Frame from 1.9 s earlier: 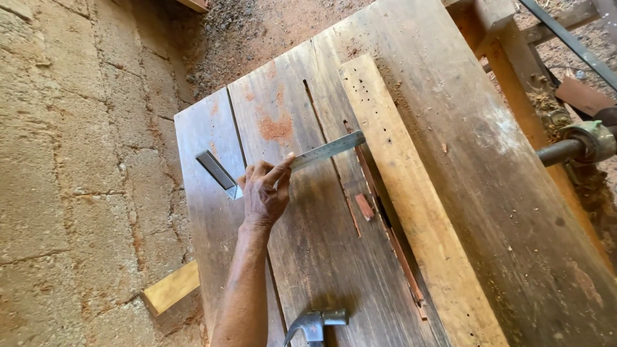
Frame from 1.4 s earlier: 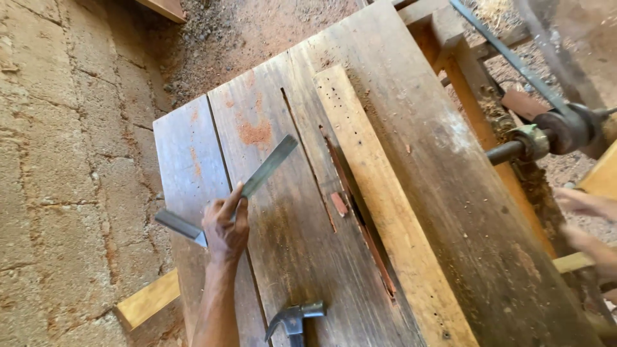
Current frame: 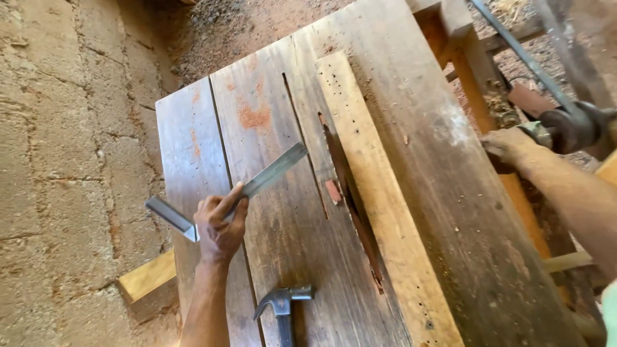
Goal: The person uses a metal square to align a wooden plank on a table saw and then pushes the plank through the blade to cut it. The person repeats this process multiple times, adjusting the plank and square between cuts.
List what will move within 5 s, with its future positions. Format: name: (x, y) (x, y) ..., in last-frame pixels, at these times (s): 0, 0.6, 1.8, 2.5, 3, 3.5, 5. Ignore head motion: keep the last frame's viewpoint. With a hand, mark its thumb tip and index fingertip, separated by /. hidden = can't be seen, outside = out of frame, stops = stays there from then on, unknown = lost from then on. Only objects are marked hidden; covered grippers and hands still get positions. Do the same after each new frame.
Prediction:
metal try square: (248, 190) (265, 162) (272, 148) (274, 148) (261, 143) (289, 296) (291, 315)
left hand: (245, 200)/(239, 184) (263, 171)/(260, 155) (267, 157)/(265, 143) (270, 159)/(268, 141) (255, 154)/(253, 140) (281, 304)/(280, 287) (290, 334)/(285, 318)
right hand: (482, 152)/(477, 149) (482, 157)/(476, 149) (485, 166)/(476, 150) unknown

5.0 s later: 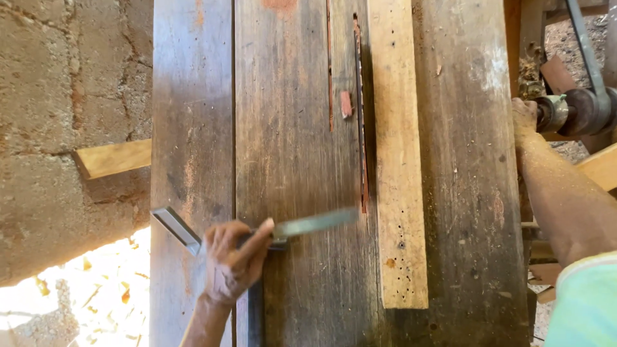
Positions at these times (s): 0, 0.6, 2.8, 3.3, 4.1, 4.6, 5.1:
metal try square: (278, 229) (287, 210) (290, 228) (289, 223) (235, 227) (251, 170) (220, 196)
left hand: (272, 246)/(273, 230) (269, 221)/(279, 204) (273, 244)/(283, 223) (277, 238)/(283, 220) (233, 243)/(217, 227) (251, 190)/(247, 172) (251, 184)/(250, 172)
right hand: (527, 112)/(527, 116) (538, 129)/(506, 126) (527, 123)/(505, 124) (513, 117)/(480, 117) (467, 107)/(451, 103) (514, 143)/(504, 132) (418, 269)/(443, 235)

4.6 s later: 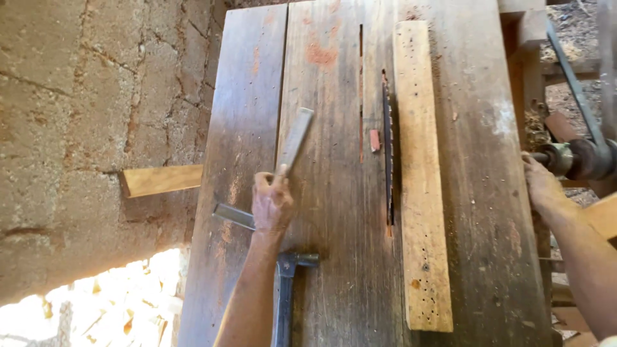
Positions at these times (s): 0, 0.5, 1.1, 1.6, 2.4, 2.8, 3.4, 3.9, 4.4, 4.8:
metal try square: (284, 169) (250, 187) stops
small reddish wood offcut: (375, 140) (375, 140) (392, 141) (384, 140) (284, 160) stops
left hand: (284, 184)/(283, 167) (285, 179)/(285, 168) (386, 155)/(387, 131) (377, 156)/(375, 129) (272, 222)/(257, 203) (259, 249)/(247, 234) (280, 304)/(254, 287) (302, 316)/(286, 303) (308, 318)/(289, 304) (306, 320)/(288, 304)
right hand: (527, 163)/(516, 153) (441, 263)/(465, 231) (430, 260)/(450, 230) (425, 252)/(444, 220) (430, 257)/(449, 229) (436, 260)/(445, 237) (440, 299)/(458, 266) (420, 320)/(467, 265) (414, 269)/(458, 230) (413, 269)/(456, 231)

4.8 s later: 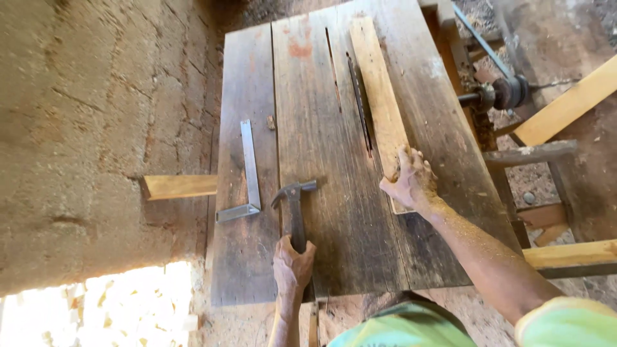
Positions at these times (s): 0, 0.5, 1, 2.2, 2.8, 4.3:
claw hammer: (297, 227) (297, 227) (297, 227) (297, 227) (297, 227) (311, 235)
left hand: (307, 241)/(291, 235) (306, 244)/(292, 240) (308, 240)/(291, 236) (306, 249)/(291, 247) (307, 249)/(291, 247) (246, 228)/(233, 215)
right hand: (384, 181)/(407, 143) (384, 181)/(401, 144) (384, 180)/(403, 146) (447, 175)/(458, 174) (485, 190)/(491, 199) (335, 318)/(327, 289)

